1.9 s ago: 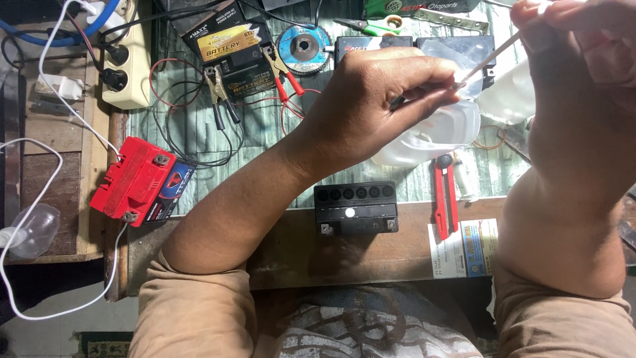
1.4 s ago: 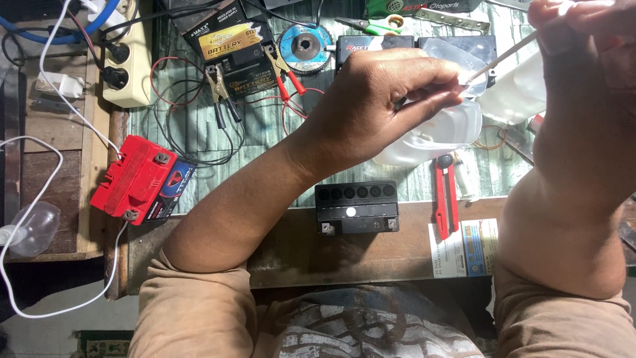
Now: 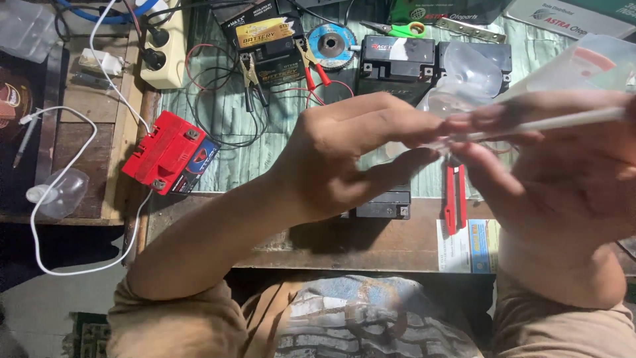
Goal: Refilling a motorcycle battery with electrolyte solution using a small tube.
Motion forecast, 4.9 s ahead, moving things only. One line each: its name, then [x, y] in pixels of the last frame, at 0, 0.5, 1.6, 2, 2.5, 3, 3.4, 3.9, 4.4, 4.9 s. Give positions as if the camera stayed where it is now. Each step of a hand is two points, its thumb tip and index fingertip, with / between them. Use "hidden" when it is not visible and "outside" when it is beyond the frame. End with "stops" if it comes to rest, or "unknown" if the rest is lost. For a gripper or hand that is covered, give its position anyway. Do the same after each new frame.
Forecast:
small clear syringe with white plunger: [467, 137] [370, 146] [366, 156] [364, 157] [363, 158] [362, 161] stops
left hand: [433, 157]/[441, 126] [360, 166]/[366, 149] [362, 171]/[369, 157] [362, 169]/[368, 157] [360, 167]/[366, 157] [360, 168]/[366, 161] [360, 168]/[365, 163] [360, 169]/[366, 162] stops
right hand: [456, 140]/[565, 100] [372, 161]/[392, 103] [384, 140]/[392, 125] [377, 142]/[380, 132] [376, 146]/[378, 138] [373, 154]/[373, 147] [370, 158]/[370, 150] [371, 163]/[363, 149] [367, 166]/[365, 158] [368, 170]/[360, 161]

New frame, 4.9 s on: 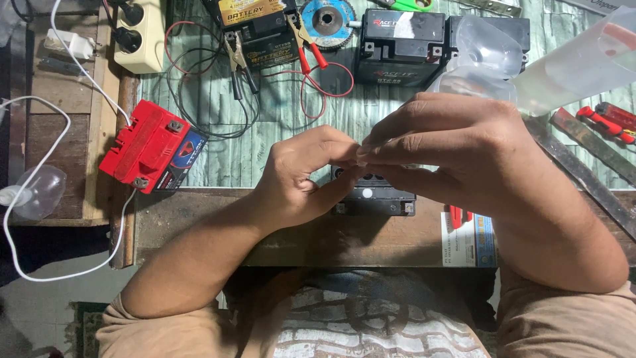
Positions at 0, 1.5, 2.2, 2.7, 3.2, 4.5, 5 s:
small clear syringe with white plunger: [362, 161] [531, 63] [516, 46] [516, 47] [512, 48] stops
left hand: [358, 170]/[367, 159] [525, 84]/[544, 54] [509, 70]/[517, 47] [509, 67]/[512, 51] [504, 66]/[509, 50] [499, 56]/[489, 58] [500, 62]/[492, 63]
right hand: [371, 172]/[362, 161] [524, 52]/[564, 62] [526, 15]/[548, 31] [539, 16]/[568, 32] [542, 21]/[596, 2] [512, 14]/[543, 15] [537, 10]/[554, 14]

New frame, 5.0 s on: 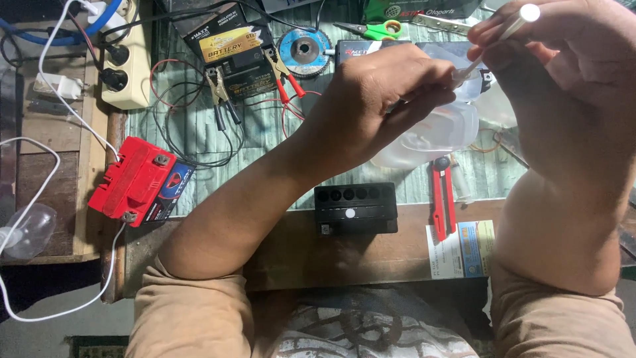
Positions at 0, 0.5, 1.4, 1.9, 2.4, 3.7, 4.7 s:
small clear syringe with white plunger: [461, 75] [465, 77] [512, 148] [375, 182] [350, 188] stops
left hand: [451, 93]/[446, 92] [449, 101]/[454, 89] [492, 160]/[508, 135] [364, 194]/[374, 176] [347, 194]/[354, 179] [354, 198]/[359, 183] [351, 195]/[360, 179]
right hand: [485, 42]/[499, 46] [511, 32]/[538, 34] [593, 164]/[580, 152] [390, 184]/[407, 143] [361, 187]/[354, 183] [369, 191]/[368, 185] [365, 197]/[357, 191]

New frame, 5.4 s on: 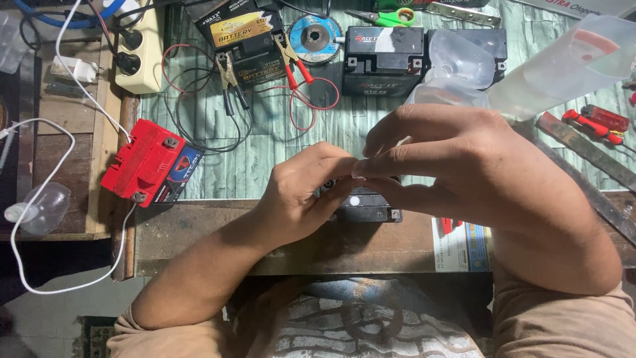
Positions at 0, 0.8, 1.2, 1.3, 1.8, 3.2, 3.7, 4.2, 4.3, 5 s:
small clear syringe with white plunger: [357, 174] [368, 172] [527, 117] [515, 101] [473, 53] [474, 57] [470, 54] stops
left hand: [354, 182]/[365, 166] [369, 184]/[375, 163] [505, 128]/[531, 99] [502, 117]/[524, 83] [468, 76]/[477, 53] [470, 79]/[469, 63] [468, 79]/[468, 59] [462, 73]/[465, 53] [461, 74]/[465, 54] [462, 79]/[465, 55]
right hand: [364, 188]/[357, 177] [390, 188]/[376, 173] [540, 108]/[557, 122] [513, 97]/[550, 99] [474, 37]/[489, 46] [494, 24]/[527, 27] [467, 43]/[525, 5] [468, 40]/[530, 4] [467, 39]/[528, 4] [474, 28]/[527, 11]

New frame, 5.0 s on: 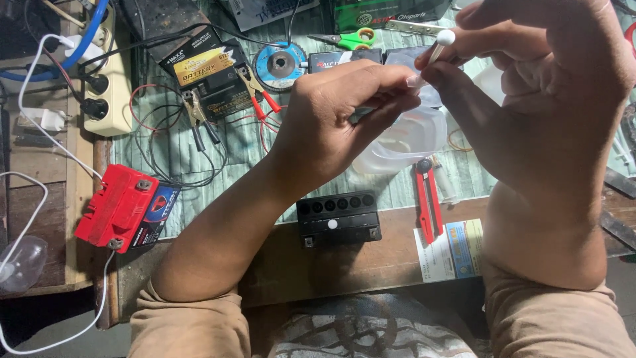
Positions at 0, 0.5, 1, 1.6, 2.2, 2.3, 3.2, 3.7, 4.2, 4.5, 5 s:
small clear syringe with white plunger: [416, 80] [418, 82] [420, 85] [422, 88] [438, 92] [449, 98] [383, 185] [356, 181] [352, 178] [346, 188] [345, 191]
left hand: [414, 105]/[414, 83] [417, 104]/[414, 89] [417, 108]/[416, 91] [418, 110]/[418, 93] [424, 117]/[432, 94] [429, 122]/[443, 94] [377, 203]/[382, 188] [354, 195]/[341, 197] [354, 193]/[327, 196] [358, 202]/[342, 194] [356, 204]/[338, 203]
right hand: [420, 56]/[464, 40] [429, 59]/[497, 25] [436, 53]/[496, 26] [452, 44]/[491, 31] [476, 60]/[528, 36] [495, 75]/[545, 48] [389, 185]/[479, 146] [355, 187]/[368, 158] [347, 183]/[357, 173] [361, 168]/[367, 165] [363, 180]/[372, 180]

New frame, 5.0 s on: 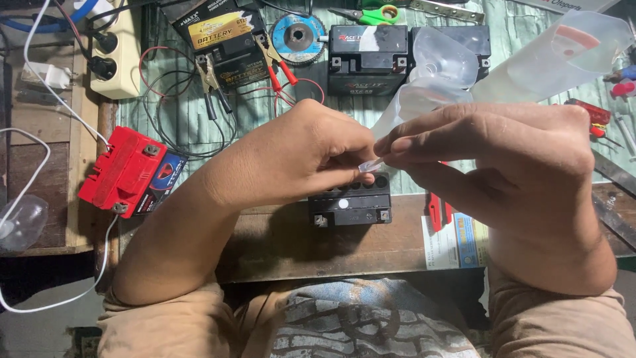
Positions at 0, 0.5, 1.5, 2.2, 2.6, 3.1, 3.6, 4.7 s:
small clear syringe with white plunger: [369, 166] [367, 166] [366, 166] [367, 166] [366, 166] [365, 167] [364, 167] [383, 167]
left hand: [375, 182]/[358, 179] [373, 183]/[354, 177] [367, 182]/[358, 178] [364, 182]/[357, 178] [372, 182]/[351, 177] [374, 177]/[336, 169] [368, 178]/[352, 177] [384, 179]/[355, 171]
right hand: [393, 153]/[403, 153] [381, 158]/[394, 158] [383, 163]/[385, 162] [397, 147]/[378, 156] [396, 152]/[378, 166] [394, 158]/[375, 167] [397, 155]/[370, 167] [395, 159]/[391, 162]

